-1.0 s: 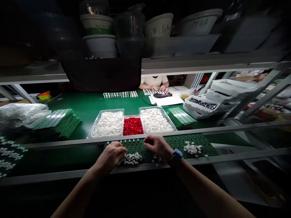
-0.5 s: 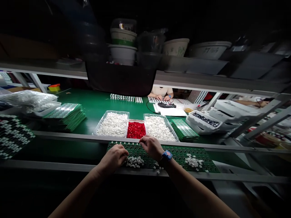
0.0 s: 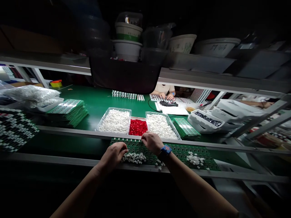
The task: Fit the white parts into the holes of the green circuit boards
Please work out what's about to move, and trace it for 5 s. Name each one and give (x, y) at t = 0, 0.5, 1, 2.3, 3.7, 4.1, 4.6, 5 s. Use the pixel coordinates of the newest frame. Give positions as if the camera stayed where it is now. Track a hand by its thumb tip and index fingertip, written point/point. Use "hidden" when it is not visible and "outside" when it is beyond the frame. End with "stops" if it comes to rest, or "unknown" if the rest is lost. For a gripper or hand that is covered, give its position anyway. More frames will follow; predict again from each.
small white plastic part: (127, 151) (126, 151) (124, 152) (118, 156) (114, 137) hidden hidden hidden
small white plastic part: hidden hidden hidden hidden (142, 148) (142, 143) (138, 139) (137, 140)
left hand: (127, 150)/(127, 152) (126, 151)/(126, 152) (124, 154)/(125, 154) (118, 158)/(118, 157) (112, 137)/(114, 139) (121, 159)/(121, 161) (117, 158)/(118, 159) (115, 160)/(118, 158)
right hand: (143, 139)/(142, 141) (143, 139)/(142, 141) (143, 140)/(142, 141) (143, 141)/(142, 139) (144, 150)/(142, 151) (143, 147)/(141, 147) (139, 140)/(138, 141) (139, 139)/(138, 141)

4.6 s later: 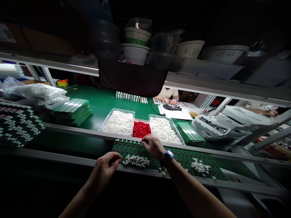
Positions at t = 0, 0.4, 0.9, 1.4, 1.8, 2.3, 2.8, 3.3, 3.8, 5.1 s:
small white plastic part: (121, 158) (120, 160) (121, 154) (121, 138) (122, 139) (122, 139) (121, 138) (116, 140) (116, 139) hidden
small white plastic part: hidden hidden hidden (143, 155) (145, 153) (143, 152) (143, 153) (143, 153) (143, 154) (140, 143)
left hand: (120, 160)/(121, 160) (119, 161)/(121, 160) (120, 156)/(121, 155) (120, 138)/(122, 140) (121, 138)/(122, 141) (121, 138)/(122, 140) (121, 139)/(122, 138) (115, 141)/(117, 141) (115, 137)/(116, 139) (123, 162)/(125, 165)
right hand: (143, 142)/(141, 143) (142, 142)/(141, 143) (147, 157)/(147, 158) (147, 159)/(143, 158) (148, 154)/(145, 155) (146, 153)/(143, 155) (146, 155)/(143, 155) (145, 154)/(143, 155) (146, 154)/(143, 155) (142, 144)/(140, 145)

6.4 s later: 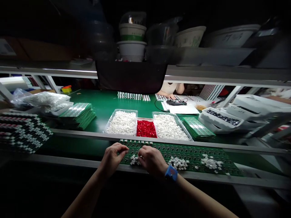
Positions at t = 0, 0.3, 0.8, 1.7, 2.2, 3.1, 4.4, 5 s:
small white plastic part: (128, 150) (129, 140) (131, 139) hidden hidden hidden hidden hidden
small white plastic part: (139, 157) (142, 155) (150, 149) (137, 139) (137, 140) hidden hidden hidden
small white plastic part: hidden hidden hidden (131, 158) (128, 159) (128, 150) (135, 146) hidden
left hand: (127, 150)/(129, 151) (127, 141)/(129, 142) (130, 138)/(131, 140) (129, 158)/(131, 159) (127, 160)/(128, 161) (127, 151)/(130, 150) (133, 147)/(134, 148) (131, 156)/(131, 155)
right hand: (140, 156)/(140, 158) (145, 156)/(142, 157) (153, 152)/(149, 152) (138, 140)/(137, 141) (138, 140)/(137, 141) (136, 155)/(132, 156) (158, 151)/(156, 150) (154, 148)/(152, 148)

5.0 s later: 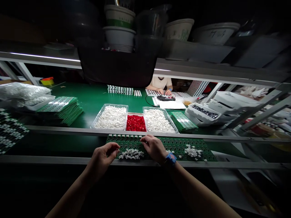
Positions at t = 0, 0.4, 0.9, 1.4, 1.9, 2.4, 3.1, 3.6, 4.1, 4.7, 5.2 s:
small white plastic part: (119, 148) (114, 153) (108, 146) (110, 140) hidden hidden hidden hidden hidden hidden hidden
small white plastic part: hidden hidden (143, 153) (144, 150) (143, 146) (138, 141) (136, 141) hidden hidden hidden hidden
small white plastic part: hidden hidden hidden hidden (118, 150) (115, 154) (110, 151) (114, 141) (116, 140) hidden hidden
small white plastic part: hidden hidden hidden hidden hidden hidden hidden (140, 149) (141, 147) (138, 144) (132, 140)
left hand: (119, 151)/(119, 149) (113, 155)/(114, 152) (107, 148)/(108, 147) (108, 141)/(111, 142) (117, 150)/(118, 151) (114, 154)/(116, 156) (109, 154)/(111, 152) (112, 142)/(114, 143) (114, 141)/(115, 143) (119, 151)/(121, 153) (118, 156)/(120, 157)
right hand: (143, 142)/(141, 142) (142, 144)/(140, 143) (145, 154)/(143, 154) (146, 151)/(146, 153) (146, 149)/(141, 149) (140, 144)/(138, 144) (139, 144)/(135, 142) (143, 151)/(141, 153) (143, 150)/(142, 151) (140, 147)/(137, 147) (134, 142)/(132, 143)

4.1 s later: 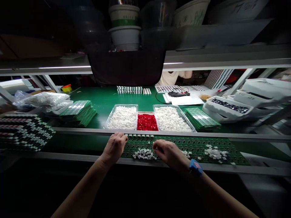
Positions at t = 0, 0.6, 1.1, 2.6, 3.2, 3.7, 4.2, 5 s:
small white plastic part: (153, 147) (149, 143) (143, 140) hidden hidden hidden hidden hidden
small white plastic part: hidden (133, 151) (133, 154) (132, 138) hidden hidden hidden hidden
small white plastic part: hidden hidden hidden hidden (150, 147) (144, 139) (141, 140) (138, 141)
small white plastic part: hidden hidden hidden hidden (140, 146) (128, 149) (124, 159) (124, 163)
left hand: (125, 140)/(127, 142) (132, 151)/(133, 152) (130, 155)/(133, 157) (130, 140)/(132, 144) (139, 146)/(141, 149) (126, 151)/(128, 149) (123, 163)/(127, 158) (122, 166)/(125, 163)
right hand: (156, 149)/(154, 151) (153, 146)/(149, 147) (146, 142)/(144, 142) (153, 147)/(151, 149) (153, 149)/(150, 150) (147, 140)/(143, 141) (142, 142)/(142, 143) (141, 143)/(139, 142)

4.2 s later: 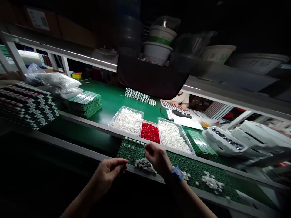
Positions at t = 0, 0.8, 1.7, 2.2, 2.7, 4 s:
small white plastic part: (127, 163) (125, 167) (130, 154) (137, 149) (140, 145) hidden
small white plastic part: hidden hidden hidden (151, 160) (157, 159) (155, 151)
left hand: (126, 167)/(129, 163) (124, 169)/(127, 167) (131, 157)/(130, 155) (137, 150)/(137, 151) (138, 146)/(139, 148) (134, 162)/(132, 161)
right hand: (146, 150)/(145, 152) (143, 151)/(141, 149) (143, 154)/(140, 155) (152, 162)/(151, 161) (159, 162)/(156, 161) (156, 153)/(155, 154)

